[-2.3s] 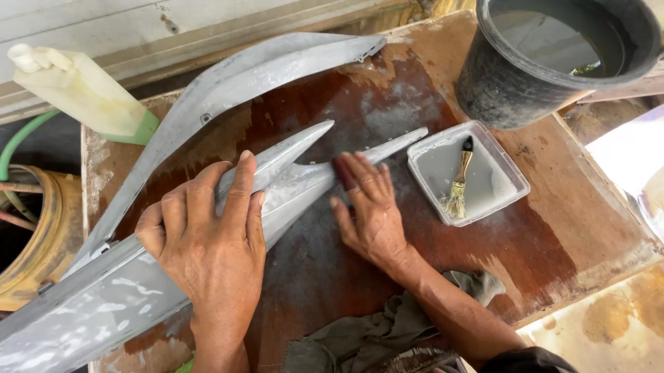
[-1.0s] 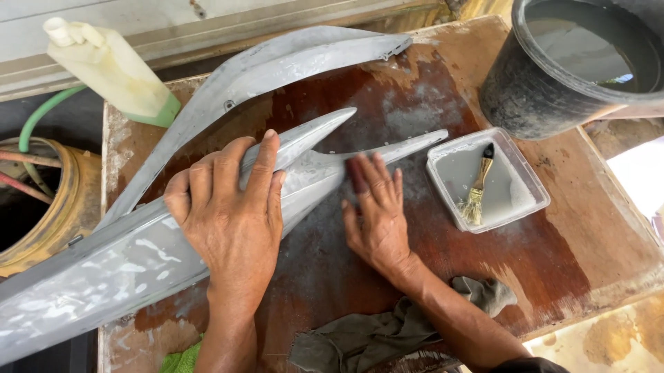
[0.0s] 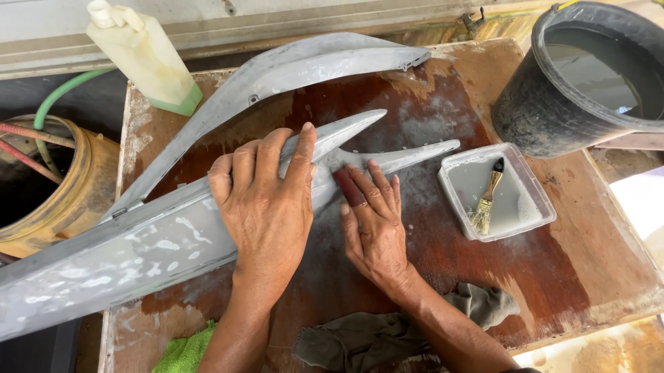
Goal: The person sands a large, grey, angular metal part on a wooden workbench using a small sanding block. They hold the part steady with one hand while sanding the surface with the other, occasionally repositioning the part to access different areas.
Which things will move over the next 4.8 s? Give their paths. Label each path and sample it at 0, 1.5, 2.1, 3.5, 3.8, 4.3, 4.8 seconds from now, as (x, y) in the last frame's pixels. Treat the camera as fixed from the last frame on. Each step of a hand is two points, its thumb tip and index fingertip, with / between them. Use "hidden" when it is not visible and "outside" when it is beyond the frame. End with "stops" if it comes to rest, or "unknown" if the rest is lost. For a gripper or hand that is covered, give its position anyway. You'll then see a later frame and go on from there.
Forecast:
small maroon sanding block: (349, 186) (421, 166) (393, 177) (414, 164) (412, 163) (395, 169) (386, 164)
right hand: (342, 207)/(339, 179) (412, 181)/(416, 157) (386, 193)/(386, 171) (404, 178)/(403, 176) (405, 179)/(406, 165) (389, 184)/(386, 164) (381, 179)/(378, 168)

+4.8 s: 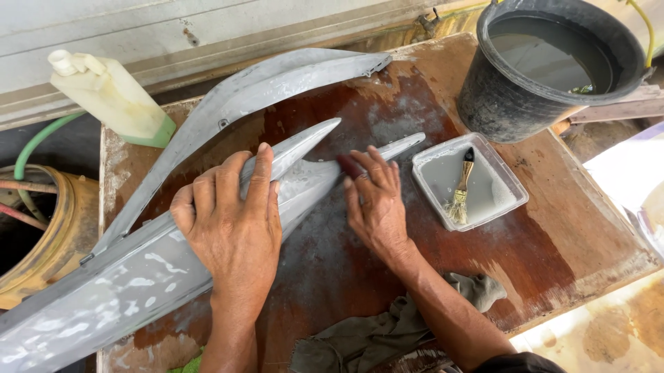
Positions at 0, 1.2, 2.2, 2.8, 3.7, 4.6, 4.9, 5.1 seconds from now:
large grey forked angular panel: (182, 247) (185, 244) (188, 244) (186, 244) (185, 240) (169, 231) (168, 235) (173, 232)
small maroon sanding block: (351, 167) (312, 166) (312, 175) (299, 178) (318, 174) (450, 168) (449, 179) (440, 178)
left hand: (277, 183)/(268, 150) (270, 187)/(259, 153) (272, 182)/(261, 150) (267, 184)/(257, 150) (272, 181)/(258, 149) (265, 180)/(253, 137) (272, 185)/(258, 138) (288, 184)/(260, 139)
right hand: (347, 181)/(344, 171) (309, 186)/(309, 188) (306, 196)/(308, 204) (291, 199)/(289, 192) (310, 193)/(311, 190) (449, 176)/(449, 175) (451, 186)/(451, 184) (443, 188)/(447, 186)

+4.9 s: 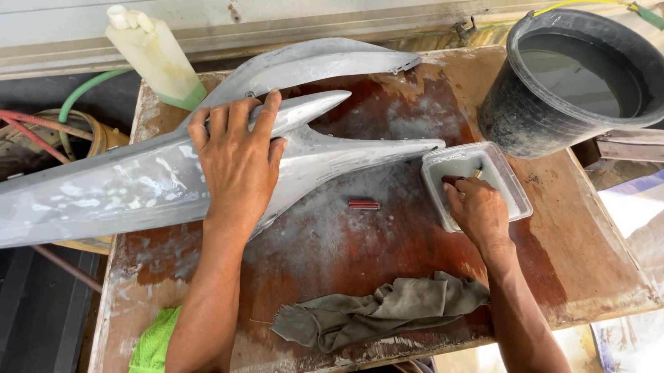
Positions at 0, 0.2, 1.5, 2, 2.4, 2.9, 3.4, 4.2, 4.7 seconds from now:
large grey forked angular panel: (189, 178) (193, 178) (260, 205) (260, 205) (258, 205) (250, 206) (226, 215) (189, 201) (187, 207)
small maroon sanding block: (450, 181) (443, 181) (434, 179) (430, 182) (427, 167) (312, 169) (329, 162) (347, 148) (351, 147)
left hand: (283, 144)/(278, 97) (298, 148)/(280, 101) (413, 199)/(423, 173) (414, 191)/(418, 170) (347, 179)/(343, 161) (275, 163)/(262, 151) (277, 152)/(258, 141) (317, 151)/(303, 113) (327, 135)/(319, 111)
right hand: (450, 188)/(451, 187) (443, 190)/(448, 190) (435, 190)/(439, 191) (428, 188)/(442, 196) (420, 174)/(431, 184) (312, 191)/(308, 168) (323, 183)/(329, 174) (341, 171)/(343, 147) (343, 170)/(349, 146)

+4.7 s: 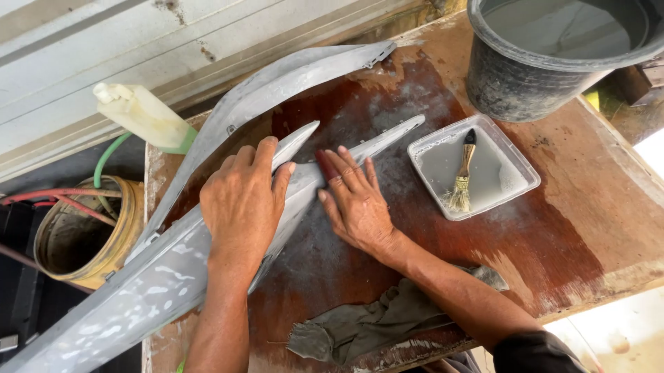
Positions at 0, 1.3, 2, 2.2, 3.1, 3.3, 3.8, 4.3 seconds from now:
small maroon sanding block: (326, 166) (309, 197) (288, 214) (286, 211) (272, 229) (283, 213) (269, 222) (300, 188)
left hand: (286, 169)/(267, 149) (267, 167)/(266, 140) (273, 165)/(275, 152) (271, 162)/(274, 149) (267, 164)/(269, 151) (266, 164)/(270, 152) (262, 161)/(269, 159) (256, 160)/(266, 156)
right hand: (321, 193)/(325, 164) (309, 218)/(304, 195) (284, 227)/(277, 210) (283, 226)/(278, 210) (270, 240)/(261, 222) (276, 230)/(271, 214) (264, 233)/(256, 218) (300, 203)/(293, 194)

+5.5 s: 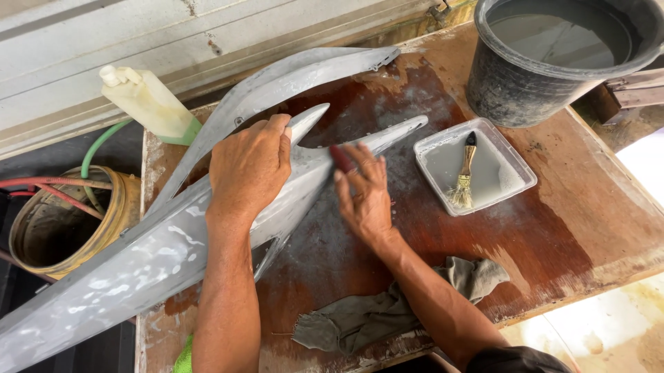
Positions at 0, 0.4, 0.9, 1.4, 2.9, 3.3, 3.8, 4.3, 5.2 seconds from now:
large grey forked angular panel: (199, 232) (197, 229) (197, 229) (203, 223) (198, 226) (157, 250) (164, 241) (186, 223) (193, 211)
small maroon sanding block: (340, 159) (340, 159) (349, 155) (353, 153) (364, 141) (320, 175) (348, 156) (361, 153) (347, 156)
left hand: (280, 134)/(282, 126) (288, 148)/(278, 123) (284, 162)/(277, 122) (289, 158)/(279, 122) (291, 156)/(281, 121) (236, 191)/(224, 152) (240, 187)/(213, 157) (249, 170)/(239, 137) (265, 151)/(240, 135)
right hand: (337, 173)/(332, 161) (337, 174)/(334, 154) (343, 170)/(342, 151) (349, 166)/(345, 151) (361, 153)/(363, 158) (324, 194)/(320, 174) (346, 172)/(346, 159) (358, 168)/(360, 157) (344, 169)/(344, 167)

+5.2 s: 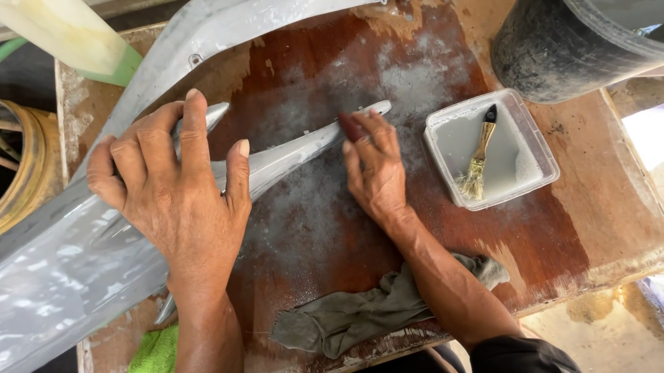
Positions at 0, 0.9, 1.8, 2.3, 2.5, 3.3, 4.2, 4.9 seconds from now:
large grey forked angular panel: (119, 236) (126, 233) (129, 233) (128, 234) (126, 236) (122, 241) (110, 248) (102, 255)
small maroon sanding block: (351, 127) (380, 113) (397, 106) (393, 106) (395, 107) (374, 117) (334, 148) (384, 117)
left hand: (244, 130)/(200, 95) (248, 130)/(206, 96) (244, 136)/(208, 96) (244, 138)/(210, 97) (242, 143)/(209, 98) (243, 144)/(210, 100) (243, 148)/(207, 103) (212, 147)/(199, 101)
right hand: (345, 145)/(343, 140) (376, 129)/(375, 120) (391, 122)/(390, 122) (386, 125)/(386, 124) (386, 126)/(387, 128) (373, 134)/(371, 135) (328, 170)/(324, 157) (378, 136)/(381, 130)

